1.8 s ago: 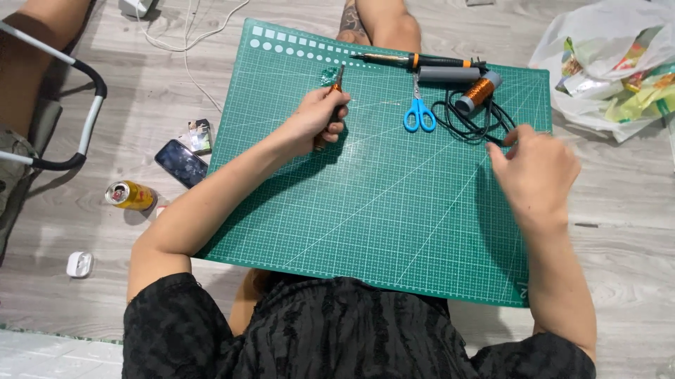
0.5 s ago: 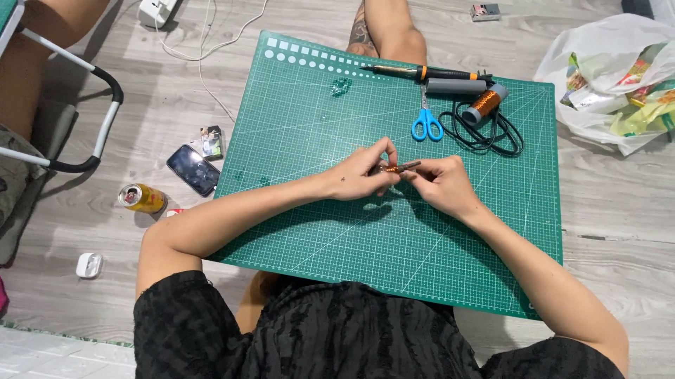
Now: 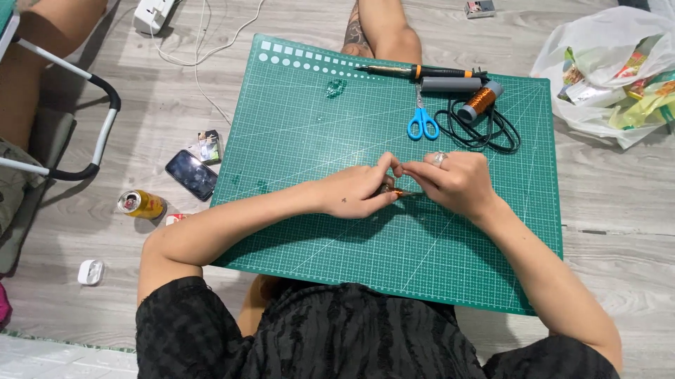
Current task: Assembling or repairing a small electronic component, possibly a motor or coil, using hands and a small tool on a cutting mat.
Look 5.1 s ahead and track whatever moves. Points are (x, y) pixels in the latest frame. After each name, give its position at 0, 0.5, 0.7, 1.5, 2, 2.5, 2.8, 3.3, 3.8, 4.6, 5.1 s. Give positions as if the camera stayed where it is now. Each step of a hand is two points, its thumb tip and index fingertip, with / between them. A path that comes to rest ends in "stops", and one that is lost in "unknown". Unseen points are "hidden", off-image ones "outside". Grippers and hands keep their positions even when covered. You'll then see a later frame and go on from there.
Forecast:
black and orange screwdriver: (380, 191) (385, 175) (386, 172) (384, 188) (386, 201) (386, 202) (384, 184) (380, 176) (379, 175) (384, 192) (386, 205)
thin piece of wire: (403, 171) (399, 175) (399, 173) (406, 189) (407, 188) (405, 196) (404, 190) (404, 179) (406, 178) (409, 181) (409, 194)
left hand: (390, 193)/(394, 178) (391, 168)/(396, 166) (391, 165)/(397, 158) (401, 191)/(400, 183) (403, 211)/(399, 189) (404, 213)/(405, 194) (403, 196)/(400, 179) (399, 179)/(398, 168) (400, 180)/(399, 169) (403, 200)/(404, 185) (401, 213)/(403, 202)
right hand: (410, 164)/(412, 168) (412, 170)/(409, 173) (413, 174)/(407, 174) (417, 192)/(405, 191) (415, 180)/(415, 181) (419, 189)/(419, 191) (417, 187)/(417, 189) (415, 177)/(409, 181) (425, 174)/(414, 181) (426, 183)/(413, 180) (416, 186)/(430, 186)

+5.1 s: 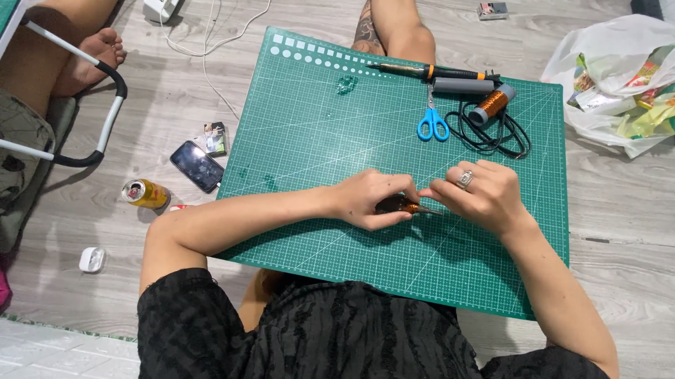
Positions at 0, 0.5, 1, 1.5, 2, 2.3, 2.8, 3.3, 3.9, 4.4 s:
black and orange screwdriver: (394, 204) (395, 196) (397, 191) (396, 195) (397, 196) (399, 194) (396, 181) (391, 169) (400, 187) (401, 190)
thin piece of wire: (419, 195) (421, 187) (419, 183) (419, 189) (423, 190) (421, 189) (424, 182) (413, 174) (426, 177) (428, 176)
left hand: (410, 213)/(412, 202) (413, 207)/(419, 191) (409, 213)/(413, 179) (409, 203)/(412, 191) (409, 210)/(416, 190) (410, 204)/(420, 185) (416, 190)/(415, 171) (412, 174)/(411, 156) (416, 190)/(423, 176) (420, 197)/(424, 183)
right hand: (426, 186)/(439, 187) (434, 178)/(447, 180) (432, 175)/(444, 177) (428, 182)/(449, 179) (428, 182)/(453, 181) (427, 183)/(452, 186) (431, 177)/(439, 180) (434, 173)/(418, 175) (443, 181)/(427, 178) (437, 175)/(430, 171)

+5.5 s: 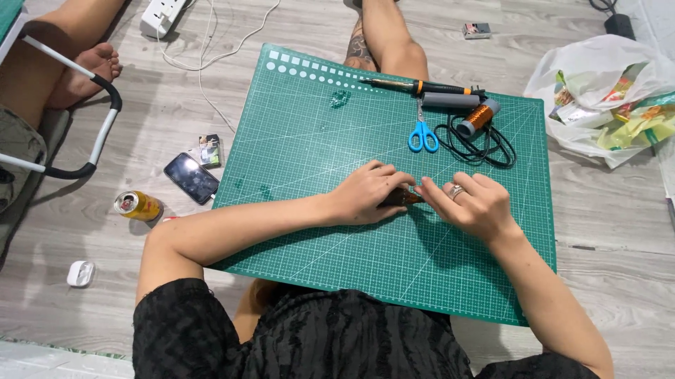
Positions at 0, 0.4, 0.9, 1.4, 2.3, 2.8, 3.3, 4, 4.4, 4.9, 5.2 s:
black and orange screwdriver: (395, 197) (397, 195) (387, 178) (377, 162) (378, 165) (390, 193) (393, 216) (394, 200) (387, 178) (395, 212) (394, 210)
thin piece of wire: (416, 189) (414, 189) (406, 185) (398, 181) (406, 189) (420, 185) (423, 184) (419, 188) (414, 185) (417, 194) (415, 197)
left hand: (405, 208)/(413, 182) (406, 203)/(412, 184) (403, 183)/(399, 171) (394, 163)/(387, 148) (396, 164)/(389, 148) (408, 199)/(407, 185) (409, 224)/(415, 209) (409, 207)/(416, 185) (407, 185)/(404, 169) (411, 219)/(415, 206) (407, 216)/(410, 198)
right hand: (427, 187)/(430, 181) (426, 186)/(432, 183) (418, 188)/(414, 185) (423, 184)/(405, 185) (425, 190)/(424, 197) (440, 177)/(431, 184) (432, 173)/(418, 154) (434, 184)/(427, 185) (434, 181)/(421, 181) (426, 191)/(419, 189) (425, 190)/(430, 191)

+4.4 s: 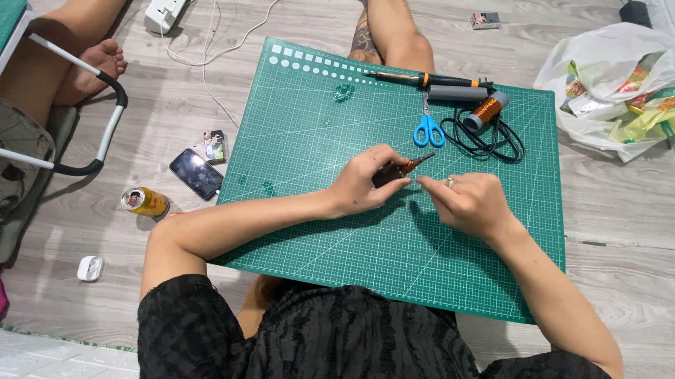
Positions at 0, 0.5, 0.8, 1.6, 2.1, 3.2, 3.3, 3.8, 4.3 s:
black and orange screwdriver: (389, 174) (397, 207) (396, 205) (396, 196) (394, 188) (397, 196) (397, 201) (400, 211) (398, 204)
thin piece of wire: (417, 180) (419, 190) (418, 193) (418, 188) (416, 189) (418, 188) (419, 190) (420, 196) (419, 199)
left hand: (409, 181)/(406, 164) (414, 214)/(418, 201) (409, 212)/(412, 193) (411, 203)/(416, 181) (410, 196)/(407, 179) (415, 206)/(414, 190) (415, 209)/(414, 192) (414, 223)/(414, 202) (412, 215)/(420, 189)
right hand: (437, 176)/(423, 176) (429, 186)/(422, 184) (427, 186)/(432, 186) (436, 185)/(428, 183) (429, 186)/(428, 185) (440, 185)/(422, 191) (442, 190)/(423, 192) (428, 189)/(436, 189) (426, 191)/(444, 197)

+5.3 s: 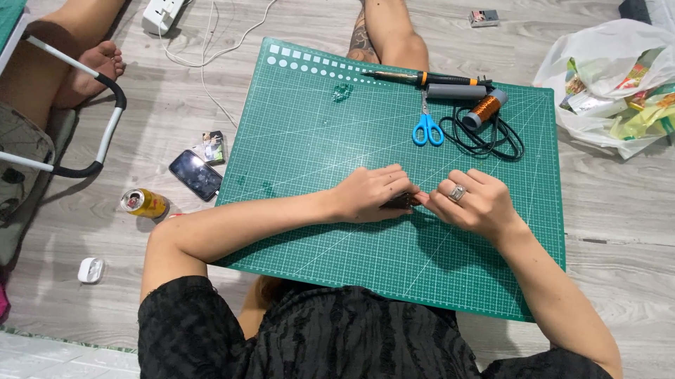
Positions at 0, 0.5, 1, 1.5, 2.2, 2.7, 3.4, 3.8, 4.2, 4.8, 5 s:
black and orange screwdriver: (398, 201) (395, 198) (396, 217) (396, 213) (398, 196) (385, 170) (395, 203) (400, 198) (392, 189) (389, 181) (388, 177)
thin piece of wire: (416, 197) (412, 195) (415, 193) (410, 212) (410, 202) (410, 178) (422, 189) (423, 194) (417, 198) (417, 185) (410, 180)
left hand: (413, 209)/(410, 191) (412, 206)/(405, 190) (411, 227)/(407, 214) (406, 229)/(414, 203) (413, 202)/(405, 194) (405, 176)/(401, 157) (413, 213)/(413, 198) (414, 205)/(414, 193) (413, 194)/(416, 186) (409, 184)/(415, 175) (406, 177)/(412, 167)
right hand: (425, 190)/(443, 198) (420, 190)/(437, 196) (421, 186)/(443, 188) (412, 203)/(439, 208) (418, 197)/(440, 201) (427, 177)/(419, 182) (424, 182)/(433, 181) (429, 184)/(445, 188) (422, 196)/(436, 192) (428, 187)/(420, 185) (423, 186)/(412, 182)

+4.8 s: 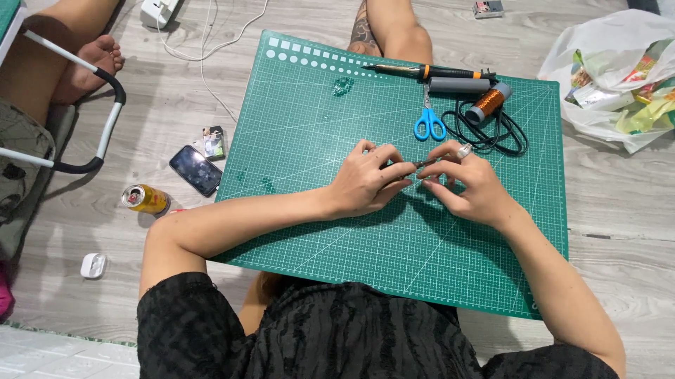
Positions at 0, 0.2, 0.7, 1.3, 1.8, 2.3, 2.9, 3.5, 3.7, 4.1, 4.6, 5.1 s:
black and orange screwdriver: (389, 175) (388, 171) (394, 189) (392, 185) (383, 167) (382, 166) (384, 163) (385, 169) (389, 176) (388, 177) stops
thin piece of wire: (418, 179) (411, 174) (418, 177) (416, 184) (411, 177) (409, 177) (418, 169) stops
left hand: (409, 178)/(416, 169) (406, 171)/(413, 161) (413, 200)/(419, 183) (411, 198)/(415, 175) (401, 164)/(412, 159) (401, 165)/(404, 164) (400, 153)/(400, 166) (403, 157)/(402, 163) (406, 158)/(409, 166) (403, 158)/(406, 164) (407, 161)/(406, 168) (400, 155)/(401, 161)
right hand: (429, 180)/(421, 178) (424, 180)/(412, 175) (426, 176)/(420, 174) (420, 178)/(428, 182) (418, 173)/(420, 180) (416, 177)/(416, 179) (422, 168)/(423, 176) (424, 168)/(421, 173) (429, 161)/(428, 167) (427, 165)/(426, 167) (426, 162)/(426, 164) (425, 164)/(424, 159)

